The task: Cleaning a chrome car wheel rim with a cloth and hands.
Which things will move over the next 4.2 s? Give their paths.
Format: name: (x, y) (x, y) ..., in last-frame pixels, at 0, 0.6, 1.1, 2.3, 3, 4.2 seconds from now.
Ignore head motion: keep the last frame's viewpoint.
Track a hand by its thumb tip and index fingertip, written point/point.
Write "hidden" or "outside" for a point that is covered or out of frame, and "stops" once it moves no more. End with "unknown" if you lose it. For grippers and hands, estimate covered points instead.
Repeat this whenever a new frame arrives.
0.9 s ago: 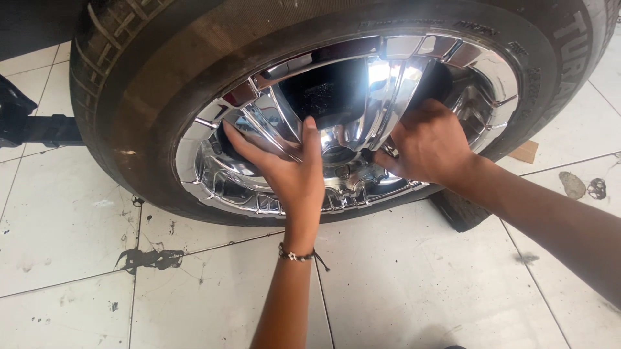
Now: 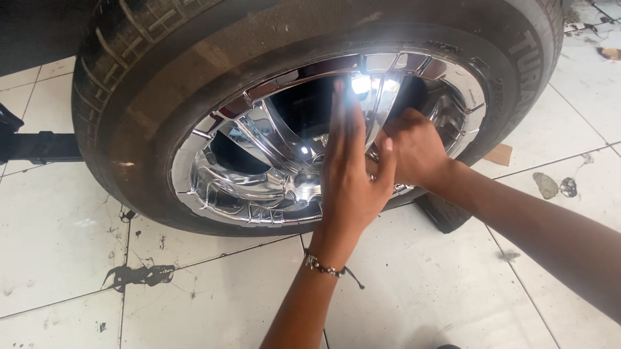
left hand: (392, 144)/(350, 99) (383, 125)/(348, 84) (387, 120)/(354, 84) (384, 121)/(341, 76) (380, 123)/(341, 83) (379, 82)/(356, 97)
right hand: (369, 158)/(391, 150) (378, 154)/(387, 147) (375, 155)/(384, 142) (372, 157)/(381, 138) (365, 161)/(377, 141) (365, 170)/(384, 143)

